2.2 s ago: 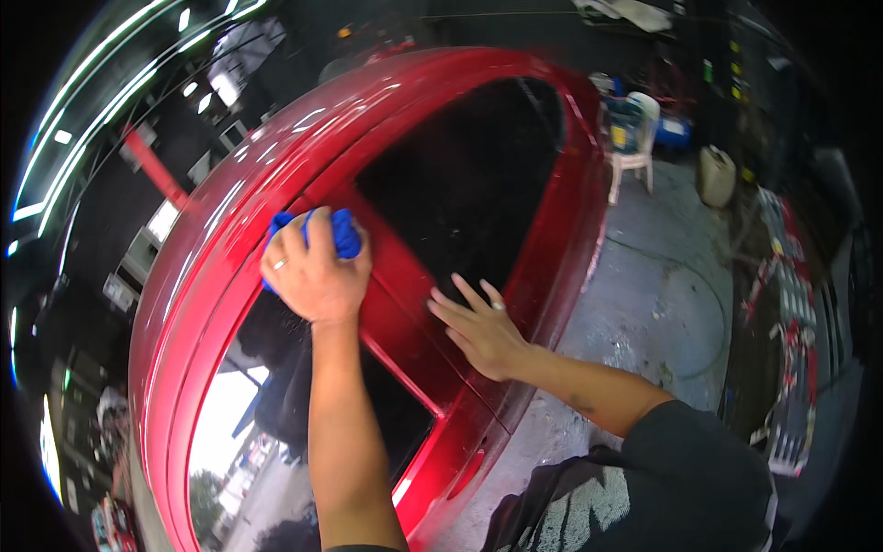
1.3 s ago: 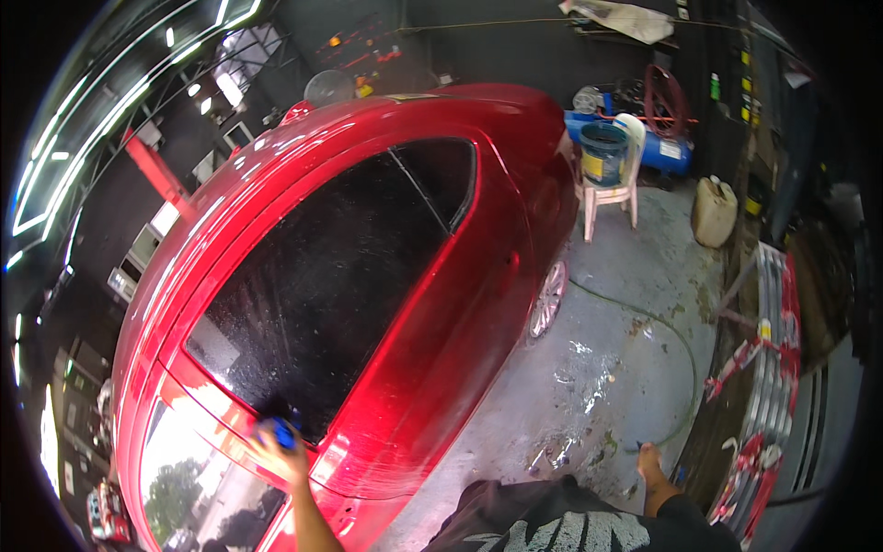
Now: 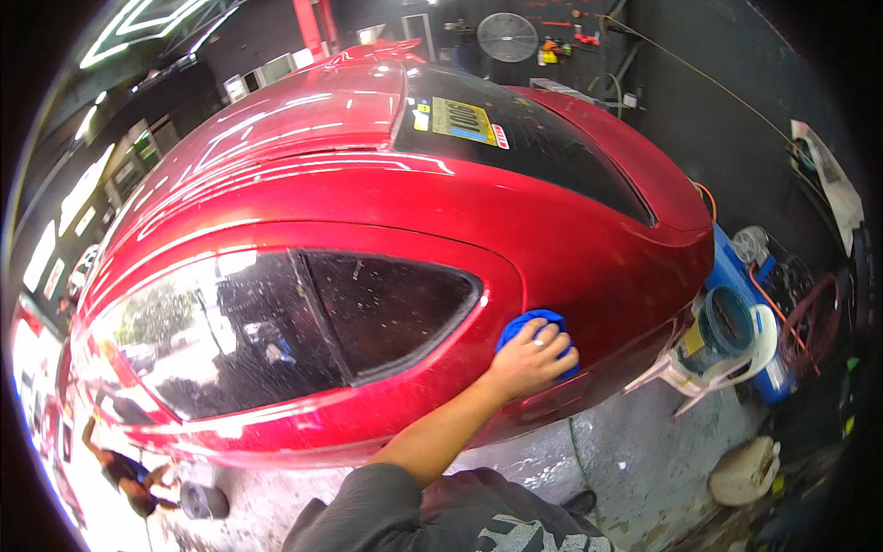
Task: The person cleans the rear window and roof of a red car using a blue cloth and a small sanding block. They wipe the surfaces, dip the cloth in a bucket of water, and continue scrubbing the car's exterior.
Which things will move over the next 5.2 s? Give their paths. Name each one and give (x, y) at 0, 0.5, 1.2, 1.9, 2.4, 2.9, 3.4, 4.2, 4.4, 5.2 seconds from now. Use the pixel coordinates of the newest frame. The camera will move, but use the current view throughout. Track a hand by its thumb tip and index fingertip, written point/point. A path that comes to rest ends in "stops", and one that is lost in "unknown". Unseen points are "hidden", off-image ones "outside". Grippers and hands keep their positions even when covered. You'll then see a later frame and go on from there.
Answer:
blue cloth: (535, 338) (531, 382) (667, 364) (695, 336) (694, 352) (712, 346) (731, 288) (440, 178) (392, 153) (189, 197)
small black and yellow sanding block: (622, 460) (673, 394) (728, 338) (705, 330) (702, 336) (724, 319) (692, 299) (456, 197) (401, 174) (196, 186)
left hand: (559, 368)/(572, 354) (522, 359)/(519, 357) (663, 337)/(665, 351) (706, 347)/(701, 327) (697, 363)/(687, 351) (719, 340)/(702, 333) (737, 306)/(724, 278) outside outside outside
right hand: (621, 522)/(624, 520) (676, 395)/(675, 395) (730, 332)/(726, 335) (703, 331)/(701, 330) (700, 331)/(697, 336) (723, 311)/(717, 314) (735, 276)/(715, 277) (467, 189)/(466, 146) (394, 185)/(392, 143) (186, 192)/(184, 164)

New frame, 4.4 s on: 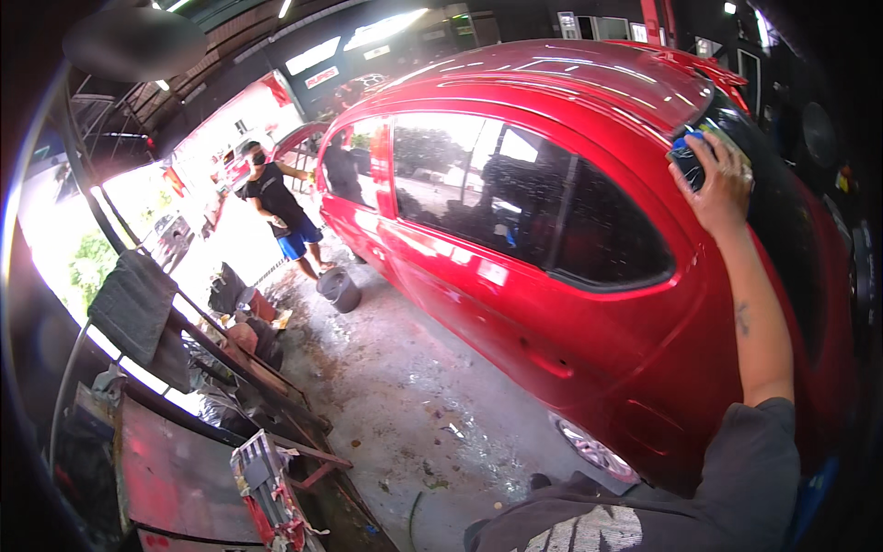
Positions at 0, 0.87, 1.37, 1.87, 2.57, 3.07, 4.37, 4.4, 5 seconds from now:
blue cloth: (688, 146) (537, 85) (463, 82) (418, 83) (381, 104) (384, 95) (450, 77) (439, 78) (382, 99)
small black and yellow sanding block: (688, 166) (546, 82) (463, 80) (391, 99) (375, 104) (383, 73) (513, 92) (513, 91) (400, 103)
left hand: outside (354, 435)/(353, 438) (359, 407)/(359, 409) (360, 393)/(359, 396) (343, 307)/(341, 311) (387, 100)/(375, 76) (451, 93)/(449, 72) (440, 93)/(437, 74) (385, 106)/(380, 89)
right hand: (680, 169)/(691, 140) (538, 80)/(542, 62) (460, 84)/(462, 65) (398, 105)/(392, 86) (378, 106)/(372, 93) (379, 77)/(384, 68) (514, 90)/(517, 74) (513, 92)/(514, 76) (402, 110)/(402, 94)

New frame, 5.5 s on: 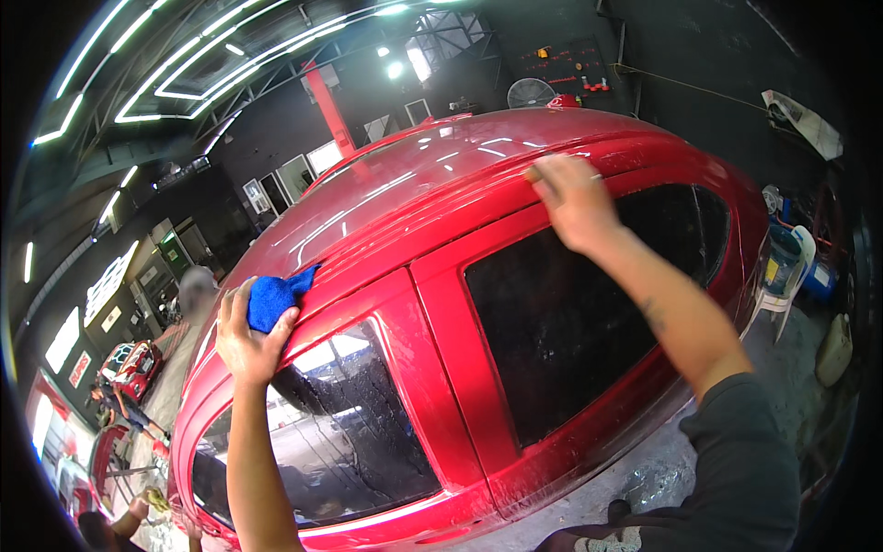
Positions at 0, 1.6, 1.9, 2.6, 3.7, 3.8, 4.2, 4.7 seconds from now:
blue cloth: (275, 299) (279, 299) (289, 285) (296, 283) hidden hidden hidden hidden
small black and yellow sanding block: (541, 178) (507, 196) hidden hidden (498, 210) (601, 159) (457, 254) (470, 243)
left hand: (299, 309)/(258, 278) (301, 309)/(260, 276) (315, 297)/(268, 269) (322, 301)/(271, 270) outside outside (197, 534)/(200, 524) (202, 493)/(199, 484)
right hand: (539, 180)/(542, 167) (520, 195)/(513, 178) (640, 140)/(633, 124) (636, 167)/(630, 142) (517, 226)/(507, 190) (580, 189)/(577, 159) (479, 252)/(465, 214) (485, 254)/(477, 218)

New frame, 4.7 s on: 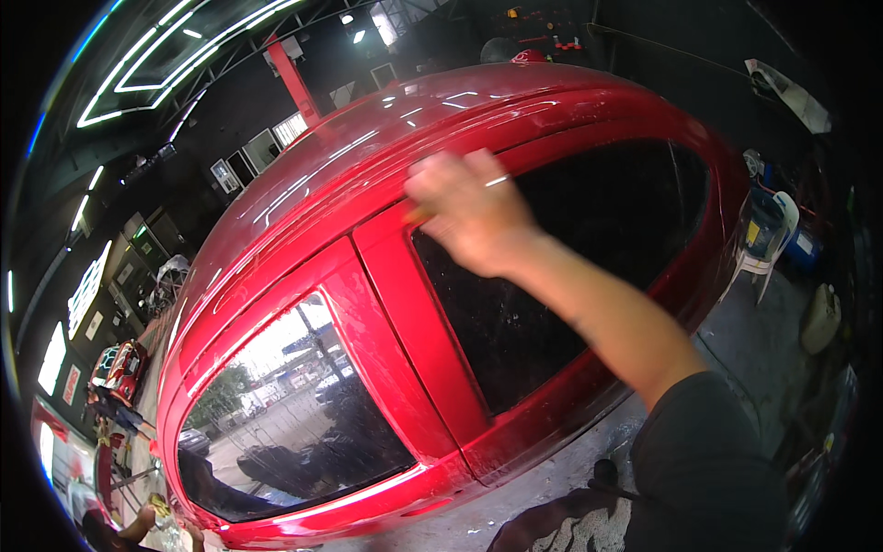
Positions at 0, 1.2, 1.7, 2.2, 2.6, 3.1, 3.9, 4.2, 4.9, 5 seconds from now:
blue cloth: hidden (423, 203) (609, 88) (689, 109) (647, 100) (654, 100) (648, 96) stops
small black and yellow sanding block: (421, 207) (682, 116) (698, 128) (705, 142) (668, 130) (682, 129) (677, 120) (729, 144) (670, 121) (659, 115)
left hand: (189, 492)/(186, 482) (425, 217)/(389, 165) (606, 102)/(615, 74) (694, 116)/(687, 98) (654, 107)/(649, 89) (656, 107)/(655, 90) (650, 105)/(647, 85) stops
right hand: (438, 217)/(427, 179) (665, 130)/(666, 115) (684, 138)/(685, 125) (706, 149)/(712, 139) (678, 141)/(682, 127) (685, 143)/(689, 129) (681, 131)/(681, 117) (713, 149)/(713, 140) (674, 130)/(675, 117) (659, 129)/(659, 109)

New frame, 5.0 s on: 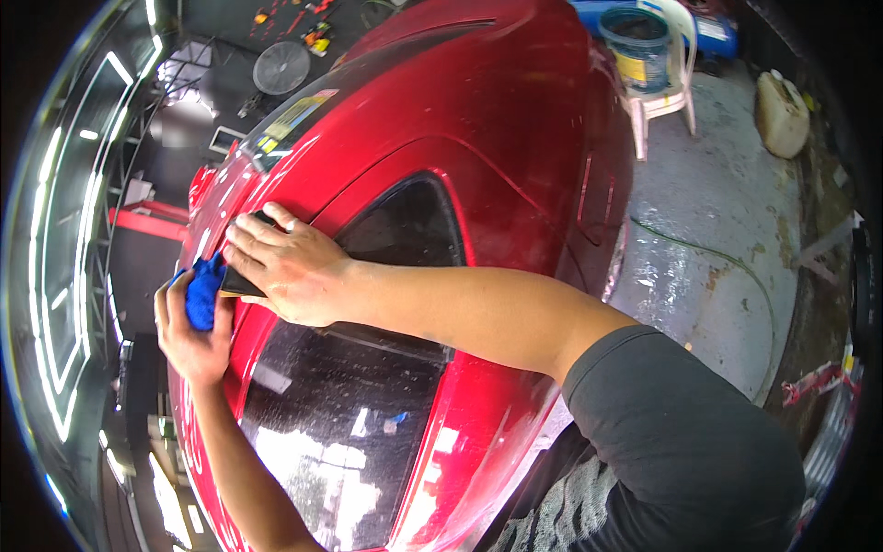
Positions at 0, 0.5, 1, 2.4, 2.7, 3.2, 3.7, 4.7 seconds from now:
blue cloth: (204, 291) (201, 292) (203, 289) (210, 287) (210, 289) (210, 288) (208, 288) (190, 429)
small black and yellow sanding block: (244, 268) (276, 206) (376, 135) (257, 246) (314, 135) (291, 162) (241, 232) (256, 198)
left hand: (213, 294)/(189, 277) (211, 284)/(185, 269) (213, 277)/(188, 261) (222, 284)/(193, 269) (223, 287)/(192, 272) (223, 289)/(193, 271) (220, 296)/(193, 275) (194, 427)/(174, 423)
right hand: (258, 296)/(241, 251) (287, 222)/(289, 186) (355, 175)/(366, 129) (276, 266)/(257, 229) (311, 166)/(316, 134) (304, 169)/(312, 153) (268, 231)/(262, 213) (265, 229)/(262, 207)

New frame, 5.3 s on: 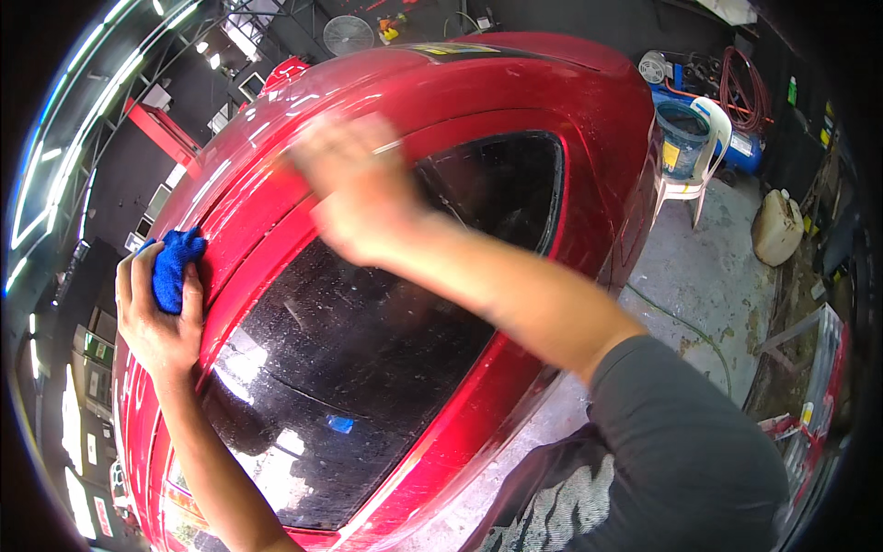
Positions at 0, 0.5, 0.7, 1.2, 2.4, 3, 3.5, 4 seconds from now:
blue cloth: (175, 269) (174, 267) (174, 273) (169, 277) (175, 274) (170, 265) (161, 278) (158, 280)
small black and yellow sanding block: (294, 167) (254, 208) (288, 193) (323, 185) (382, 111) (262, 214) (417, 106) (475, 79)
left hand: (185, 262)/(162, 239) (182, 261)/(160, 237) (177, 279)/(154, 252) (176, 275)/(153, 250) (183, 273)/(160, 247) (174, 266)/(154, 241) (165, 275)/(146, 255) (164, 277)/(146, 258)
right hand: (327, 177)/(318, 138) (306, 209)/(288, 167) (332, 206)/(309, 170) (366, 194)/(350, 156) (387, 143)/(385, 113) (307, 219)/(284, 169) (432, 115)/(429, 90) (492, 91)/(487, 76)

